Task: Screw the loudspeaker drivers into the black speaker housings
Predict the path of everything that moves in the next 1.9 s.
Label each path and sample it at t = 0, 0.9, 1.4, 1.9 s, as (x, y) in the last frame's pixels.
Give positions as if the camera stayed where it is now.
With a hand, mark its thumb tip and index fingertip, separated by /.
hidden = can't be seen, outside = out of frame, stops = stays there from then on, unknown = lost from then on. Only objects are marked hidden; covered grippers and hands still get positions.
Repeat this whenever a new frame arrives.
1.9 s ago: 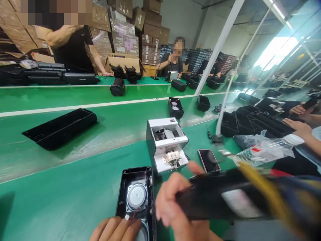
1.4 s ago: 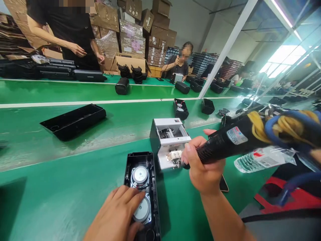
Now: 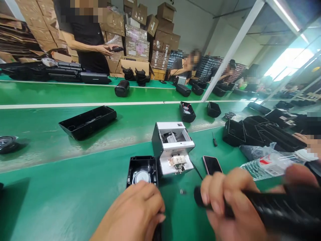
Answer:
black electric screwdriver: (266, 209) (230, 223) (213, 230) (217, 239)
black speaker housing with two drivers: (142, 191) (145, 209) stops
left hand: (157, 207)/(162, 217) (129, 229)/(147, 209) (128, 229)/(147, 212) (129, 230)/(148, 212)

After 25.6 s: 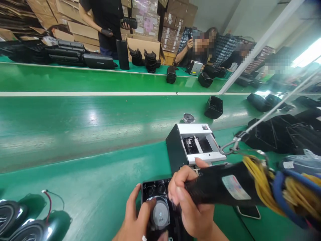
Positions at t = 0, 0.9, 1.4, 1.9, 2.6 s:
black electric screwdriver: (226, 185) (249, 190) (235, 179) outside outside
black speaker housing with two drivers: hidden hidden (161, 233) (161, 230) (158, 210)

